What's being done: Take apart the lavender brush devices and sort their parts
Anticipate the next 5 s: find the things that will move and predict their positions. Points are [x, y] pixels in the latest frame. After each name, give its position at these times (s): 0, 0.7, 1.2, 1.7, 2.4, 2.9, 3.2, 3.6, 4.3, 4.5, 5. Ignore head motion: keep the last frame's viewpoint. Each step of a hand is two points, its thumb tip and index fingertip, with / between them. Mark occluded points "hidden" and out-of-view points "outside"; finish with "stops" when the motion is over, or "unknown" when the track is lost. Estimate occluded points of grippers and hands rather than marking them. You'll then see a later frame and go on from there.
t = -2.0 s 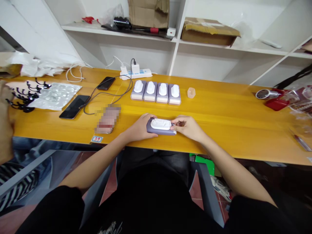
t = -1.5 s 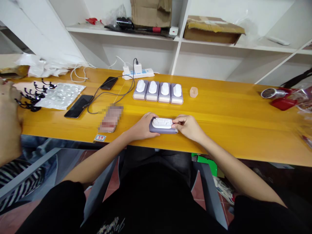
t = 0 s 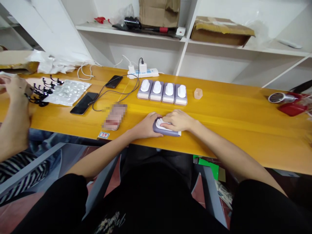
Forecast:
lavender brush device body: [166, 129] [166, 127] [167, 127] [167, 124] [166, 124] [166, 124] [166, 124] [166, 125] [168, 124] [164, 125] [162, 123]
white oval brush head: [164, 124] [163, 122] [163, 121] [198, 93] [208, 96] stops
lavender end cap: [155, 126] [156, 125] [156, 124] [156, 122] [155, 123] [155, 123] [156, 123] [155, 124] [151, 126] [150, 126] [149, 125]
left hand: [162, 136]/[162, 118] [165, 135]/[162, 113] stops
right hand: [160, 125]/[167, 126] [160, 128]/[161, 117] [160, 127]/[160, 119] [195, 94]/[196, 95] [209, 97]/[209, 95] [208, 97]/[206, 94] [206, 95]/[210, 88] [177, 128]/[177, 119] [174, 129]/[178, 126] [174, 129]/[179, 127] [178, 127]/[180, 124]

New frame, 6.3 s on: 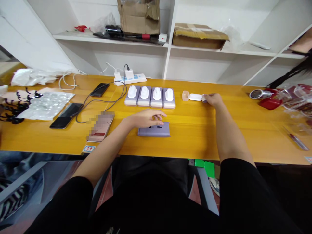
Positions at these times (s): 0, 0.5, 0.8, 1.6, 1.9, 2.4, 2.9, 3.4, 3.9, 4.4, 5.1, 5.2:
lavender brush device body: [154, 129] [155, 128] [154, 128] [155, 125] [153, 122] [150, 123] [152, 126] [149, 129] [147, 129] [138, 127] [143, 129] [143, 129]
lavender end cap: [141, 131] [143, 127] [142, 128] [146, 123] [148, 110] [163, 119] [165, 124] [164, 126] [166, 127] [174, 121] [176, 118] [175, 117]
thin metal spring: hidden hidden hidden hidden hidden hidden hidden hidden hidden [161, 122] [162, 115] [165, 116]
left hand: [163, 124]/[167, 118] [151, 140]/[155, 116] [146, 140]/[148, 120] [147, 124]/[146, 114] [150, 115]/[141, 103] [159, 121]/[167, 105] [157, 131]/[156, 122] [156, 132]/[156, 123] [156, 133]/[156, 123] [147, 129]/[148, 123] [163, 124]/[165, 102] [167, 124]/[168, 111]
right hand: [204, 95]/[205, 98] [221, 90]/[219, 88] [172, 119]/[172, 112] [157, 136]/[158, 117] [153, 132]/[158, 118] [163, 122]/[164, 115] [163, 131]/[162, 115] [164, 131]/[160, 120] [165, 129]/[160, 121] [173, 121]/[169, 115] [177, 115]/[172, 110] [175, 115]/[171, 111]

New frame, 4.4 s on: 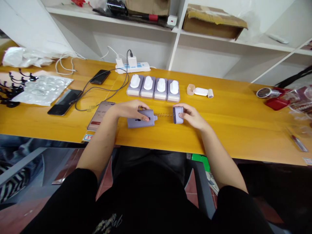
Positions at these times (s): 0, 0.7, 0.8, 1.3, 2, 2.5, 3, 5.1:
lavender end cap: [178, 115] [181, 112] [180, 111] [176, 113] [180, 114] [218, 107] [217, 94] [219, 94]
thin metal spring: [164, 116] [167, 108] [170, 109] [168, 112] [165, 103] [172, 106] [171, 103] hidden
left hand: [150, 121]/[151, 116] [168, 117]/[172, 94] [172, 118]/[174, 104] [169, 113]/[166, 115] [163, 106]/[161, 109] [169, 110]/[166, 112] [166, 108]/[171, 104] [157, 121]/[157, 110]
right hand: [177, 115]/[174, 108] [182, 109]/[177, 104] [181, 109]/[176, 105] [176, 115]/[174, 104] [177, 112]/[178, 108] [219, 104]/[217, 107] [221, 91]/[218, 94] unknown

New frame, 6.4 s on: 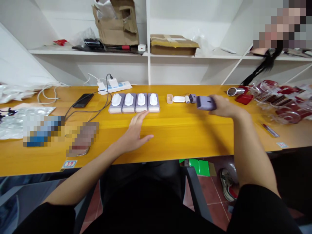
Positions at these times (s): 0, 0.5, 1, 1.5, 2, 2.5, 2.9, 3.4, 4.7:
lavender brush device body: [154, 102] [154, 102] [154, 102] [154, 102] [162, 118] [148, 139] stops
translucent pink cap: [154, 109] [154, 109] [154, 109] [154, 109] [172, 124] hidden hidden hidden [160, 139]
white oval brush head: [153, 99] [153, 99] [153, 99] [153, 99] [165, 115] [150, 136] [145, 138] stops
left hand: [153, 135]/[150, 111] [138, 142]/[141, 129] [138, 142]/[142, 130] [141, 141]/[144, 127] [142, 144]/[142, 124] [145, 149]/[147, 131] [146, 149]/[145, 134] stops
right hand: [205, 113]/[204, 101] [205, 101]/[206, 96] [205, 106]/[204, 95] [155, 104]/[159, 91] [168, 127]/[163, 109] [147, 144]/[143, 131] [137, 145]/[136, 142] [145, 144]/[141, 135] [158, 150]/[155, 130]

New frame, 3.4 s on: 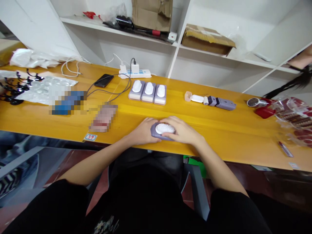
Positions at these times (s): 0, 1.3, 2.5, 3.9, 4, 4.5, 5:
translucent pink cap: hidden [178, 134] [187, 107] stops
white oval brush head: [165, 129] [163, 129] [160, 128] [158, 127] [157, 127] [183, 111] [199, 110]
left hand: [160, 141]/[161, 125] [159, 141]/[160, 124] [158, 139]/[157, 121] [158, 140]/[156, 119] [158, 140]/[155, 118] [157, 138]/[155, 119] [157, 137]/[157, 121]
right hand: [163, 135]/[160, 126] [172, 144]/[171, 124] [184, 109]/[189, 100] [154, 134]/[158, 124] [154, 133]/[156, 124] [183, 114]/[182, 110] [200, 111]/[198, 108]

